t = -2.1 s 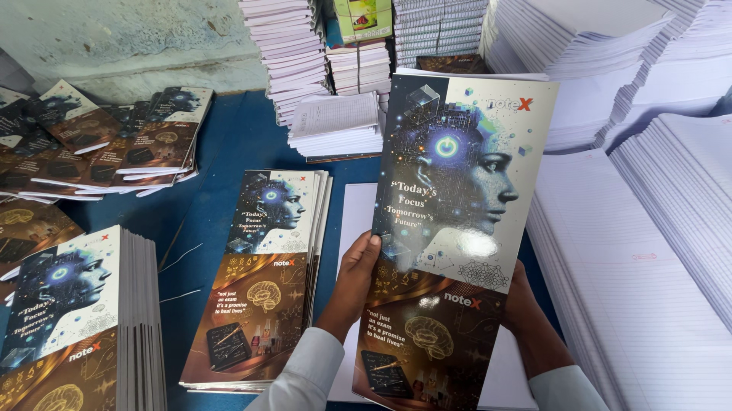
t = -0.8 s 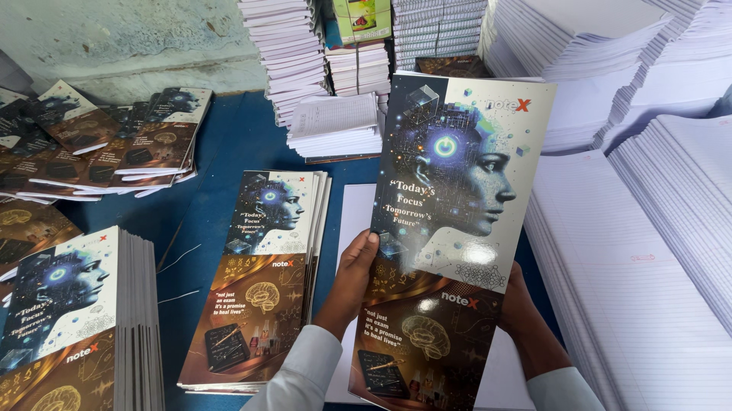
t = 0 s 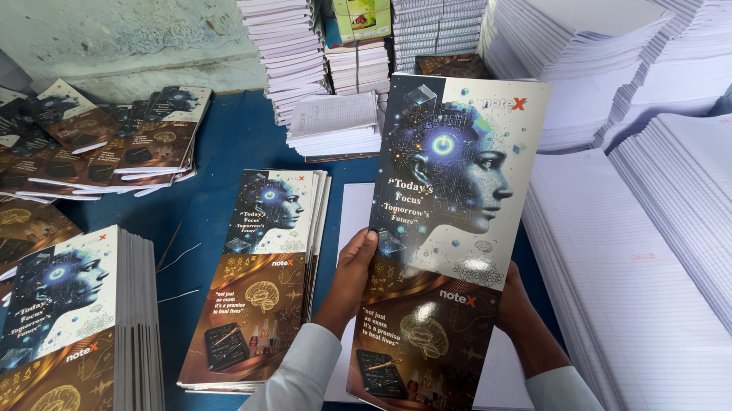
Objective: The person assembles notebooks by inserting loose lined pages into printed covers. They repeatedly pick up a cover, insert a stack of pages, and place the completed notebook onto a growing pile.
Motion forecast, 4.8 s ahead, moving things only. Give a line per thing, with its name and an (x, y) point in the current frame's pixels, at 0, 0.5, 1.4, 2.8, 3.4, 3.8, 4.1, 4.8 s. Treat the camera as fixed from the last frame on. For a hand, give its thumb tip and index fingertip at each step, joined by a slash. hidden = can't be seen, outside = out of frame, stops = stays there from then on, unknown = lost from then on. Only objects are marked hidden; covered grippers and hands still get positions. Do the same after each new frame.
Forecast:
noteX notebooks with printed covers: (440, 245) (440, 246) (434, 250) (423, 247) (403, 233) (252, 229) (91, 247) outside
left hand: (372, 232)/(392, 234) (373, 232)/(391, 235) (391, 251)/(391, 248) (376, 244)/(380, 237) (343, 286)/(349, 261) (201, 297)/(199, 264) (44, 327)/(43, 294) outside
right hand: (465, 275)/(460, 265) (467, 274)/(462, 263) (455, 281)/(452, 267) (456, 267)/(450, 252) (444, 240)/(439, 222) (295, 224)/(296, 204) (145, 232)/(155, 215) (41, 343)/(60, 322)

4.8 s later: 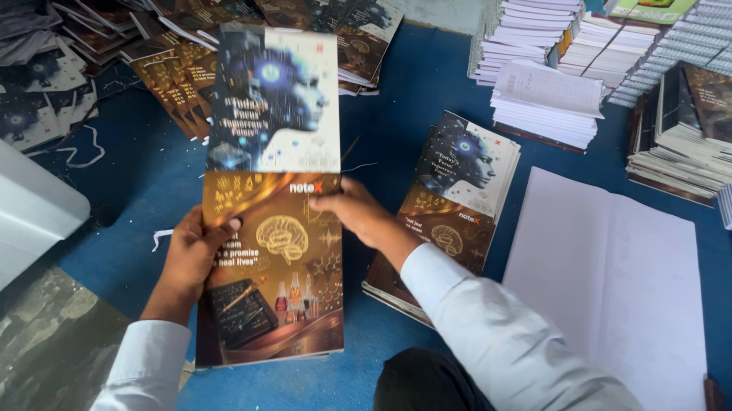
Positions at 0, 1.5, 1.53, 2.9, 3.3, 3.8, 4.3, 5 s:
noteX notebooks with printed covers: (273, 188) (280, 224) (279, 224) (319, 239) stops
open cover sheet, white inside: (604, 285) (604, 285) (604, 285) (604, 285) (610, 305) (622, 315) (632, 319) (633, 321)
left hand: (236, 222)/(231, 207) (247, 244)/(208, 228) (247, 244)/(208, 224) (508, 329)/(492, 315) (517, 324)/(496, 311) (530, 317)/(513, 319) (559, 345)/(534, 327) (556, 322)/(530, 312)
right hand: (310, 202)/(313, 190) (331, 244)/(358, 210) (338, 241)/(364, 207) (586, 409)/(599, 379) (572, 409)/(592, 382) outside/(571, 383) (570, 388)/(564, 376) (580, 385)/(574, 390)

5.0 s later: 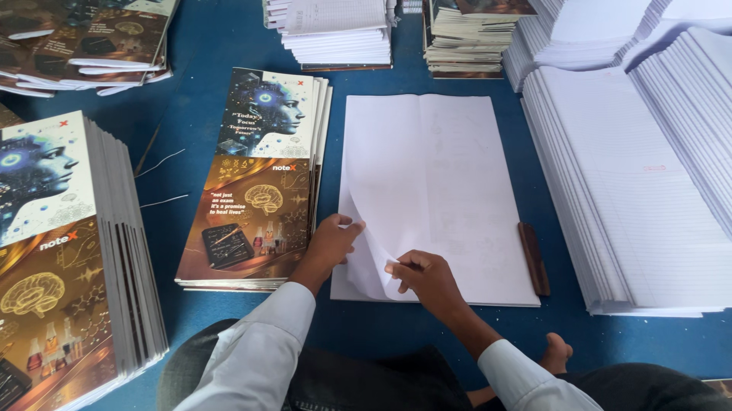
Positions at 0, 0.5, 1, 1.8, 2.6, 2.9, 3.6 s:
folded bundle of lined pages: (631, 180) (631, 180) (631, 180) (627, 173) (610, 180) (608, 182) (548, 159)
right hand: (388, 267)/(391, 273) (387, 265)/(388, 268) (538, 194)/(550, 182) (589, 209)/(604, 194) (616, 195)/(674, 203) (617, 197)/(659, 204) (575, 157)/(575, 147)

